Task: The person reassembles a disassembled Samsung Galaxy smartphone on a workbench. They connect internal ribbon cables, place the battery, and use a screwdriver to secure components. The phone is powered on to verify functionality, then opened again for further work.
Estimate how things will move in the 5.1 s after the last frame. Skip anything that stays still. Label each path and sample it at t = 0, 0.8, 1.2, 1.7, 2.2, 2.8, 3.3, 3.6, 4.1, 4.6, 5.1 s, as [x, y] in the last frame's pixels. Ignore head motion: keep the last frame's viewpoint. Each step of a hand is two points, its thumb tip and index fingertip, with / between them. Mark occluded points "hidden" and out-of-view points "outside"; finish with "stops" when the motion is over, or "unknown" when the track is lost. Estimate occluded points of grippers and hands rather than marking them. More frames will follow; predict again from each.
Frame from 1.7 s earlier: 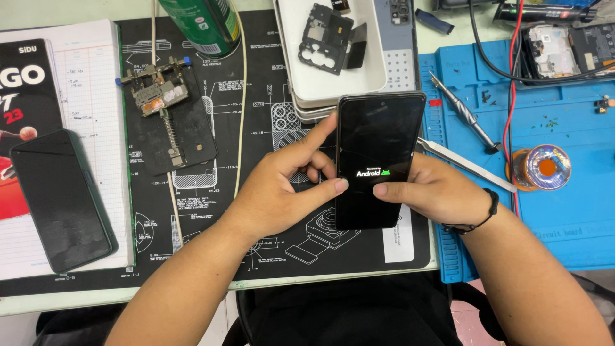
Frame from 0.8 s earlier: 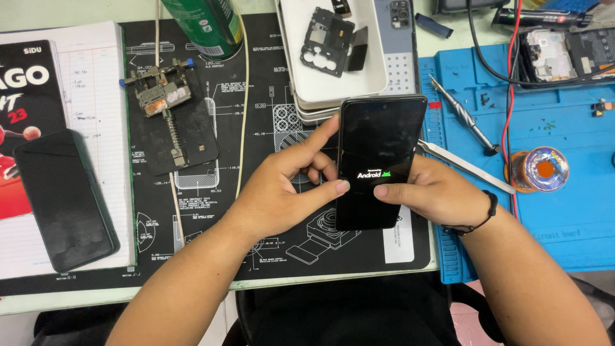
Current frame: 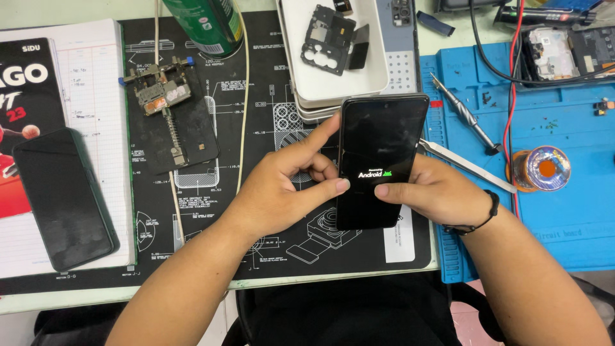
black smartphone with open back: [380, 161] [380, 162] [374, 165] [382, 180] [355, 191] stops
blue rotary tool with metal rod: hidden hidden outside outside outside outside outside outside [546, 250] [547, 328] [556, 337]
left hand: [344, 190]/[341, 112] [343, 190]/[341, 112] [341, 191]/[338, 114] [294, 143]/[304, 100] [314, 247]/[326, 130] [306, 235]/[336, 133] [311, 234]/[339, 129] [320, 239]/[334, 138] [340, 231]/[336, 159] [357, 287]/[363, 274] [365, 318]/[374, 298]
right hand: [381, 193]/[362, 177] [382, 192]/[363, 178] [378, 192]/[361, 175] [398, 222]/[391, 191] [361, 215]/[346, 176] [478, 66]/[483, 62] outside outside [493, 232]/[497, 194] [430, 287]/[432, 267] [443, 307]/[447, 287]

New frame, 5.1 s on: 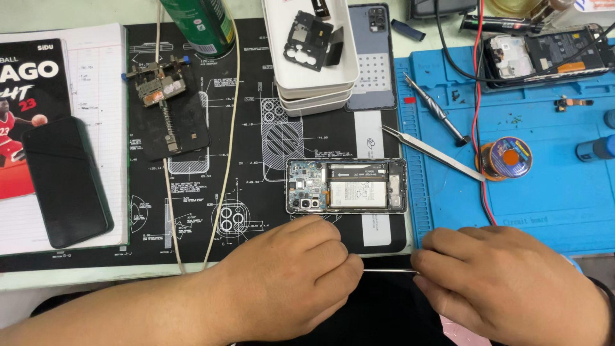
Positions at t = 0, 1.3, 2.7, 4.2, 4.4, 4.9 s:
black smartphone with open back: [346, 186] [346, 186] [351, 194] [331, 208] stops
blue rotary tool with metal rod: [500, 272] [505, 276] [471, 310] [405, 318] [402, 319] [396, 318]
left hand: [349, 292]/[356, 271] [291, 220]/[278, 220] [331, 231]/[341, 154] [314, 246]/[297, 178] [313, 245]/[297, 179] [324, 245]/[293, 178]
right hand: [426, 294]/[430, 275] [447, 275]/[448, 263] [456, 300]/[441, 256] [395, 309]/[399, 281] [393, 310]/[397, 280] [384, 311]/[390, 280]

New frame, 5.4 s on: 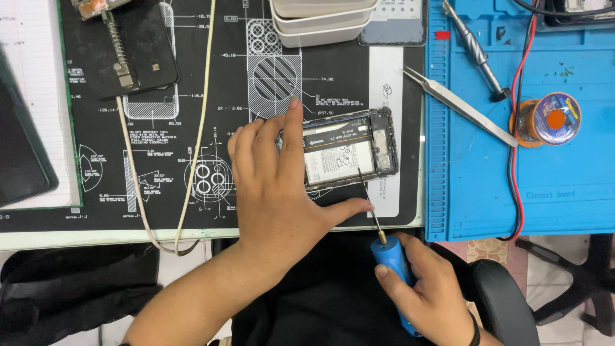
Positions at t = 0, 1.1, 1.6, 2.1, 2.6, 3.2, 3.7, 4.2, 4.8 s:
black smartphone with open back: [332, 154] [336, 155] [333, 156] [329, 156] [327, 154] [329, 154] [329, 153] [334, 153] [320, 143]
blue rotary tool with metal rod: [398, 285] [383, 288] [379, 288] [402, 277] [396, 273] [403, 274] [499, 243] [476, 258] [457, 264]
left hand: [370, 209]/[294, 106] [363, 217]/[297, 109] [359, 220]/[286, 107] [363, 214]/[284, 108] [362, 214]/[280, 105] [355, 217]/[278, 106] [352, 211]/[269, 105] [335, 194]/[300, 116] [409, 249]/[413, 180]
right hand: [381, 270]/[388, 237] [365, 275]/[372, 245] [363, 272]/[369, 246] [378, 269]/[390, 231] [371, 271]/[385, 228] [379, 276]/[390, 231] [460, 241]/[480, 192] [452, 248]/[464, 214] [427, 249]/[446, 206]

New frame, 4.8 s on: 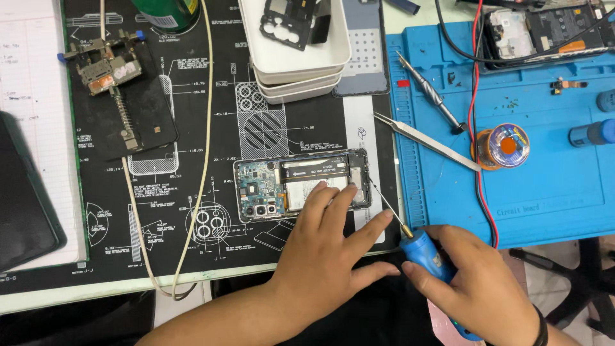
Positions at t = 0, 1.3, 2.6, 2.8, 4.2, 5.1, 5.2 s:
blue rotary tool with metal rod: [440, 283] [430, 282] [463, 231] [460, 229] [472, 194] [410, 260] [408, 261]
left hand: [392, 273]/[386, 211] [384, 274]/[392, 209] [394, 258]/[399, 182] [398, 260]/[399, 178] [351, 236]/[328, 178] [312, 238]/[235, 169] [312, 238]/[240, 170]
right hand: [411, 271]/[423, 228] [407, 274]/[419, 229] [439, 240]/[434, 184] [434, 237]/[434, 181] [443, 210]/[434, 150] [380, 248]/[367, 212] [376, 250]/[366, 218]

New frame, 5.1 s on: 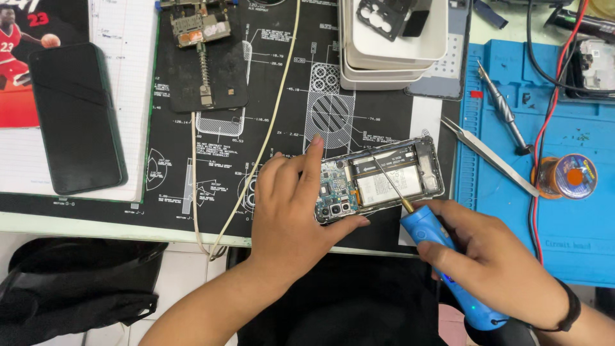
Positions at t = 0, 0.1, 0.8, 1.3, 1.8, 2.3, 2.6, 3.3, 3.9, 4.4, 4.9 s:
blue rotary tool with metal rod: [452, 267] [450, 268] [441, 275] [436, 275] [434, 277] [440, 281] [454, 315] [487, 330] [497, 317] [498, 324] [505, 317]
left hand: [364, 224]/[315, 139] [364, 224]/[318, 142] [374, 228]/[319, 144] [383, 227]/[320, 140] [385, 230]/[321, 141] [370, 223]/[322, 145] [363, 264]/[362, 242] [365, 318]/[375, 301] [364, 304]/[390, 281] [353, 322]/[363, 299] [349, 324]/[357, 298]
right hand: [424, 249]/[412, 213] [420, 250]/[411, 219] [412, 259]/[403, 220] [407, 254]/[399, 220] [406, 257]/[403, 231] [417, 278]/[406, 225] [418, 326]/[401, 282] [421, 327]/[435, 324] [431, 314]/[443, 309] [433, 327]/[444, 318] [442, 321]/[445, 304]

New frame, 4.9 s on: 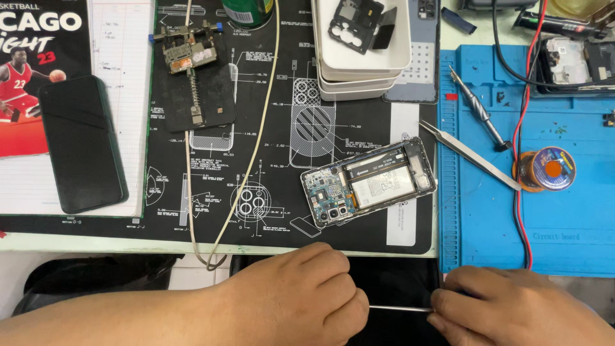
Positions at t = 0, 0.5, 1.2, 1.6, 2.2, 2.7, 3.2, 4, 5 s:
blue rotary tool with metal rod: [495, 315] [455, 274] [301, 293] [289, 310] [265, 307] [273, 317] [269, 314] [264, 282] [364, 263]
left hand: [340, 329]/[346, 303] [405, 267]/[376, 221] [353, 307]/[347, 299] [340, 318]/[341, 311] [328, 334]/[326, 318] [331, 335]/[329, 324] [330, 341]/[322, 328] [306, 276]/[312, 269] [377, 268]/[362, 208]
right hand: [440, 326]/[442, 308] [441, 236]/[428, 237] [421, 285]/[418, 262] [411, 319]/[403, 300] [414, 333]/[428, 324] [421, 338]/[427, 325] [430, 345]/[431, 328] [531, 127]/[543, 121] [372, 306]/[365, 241]

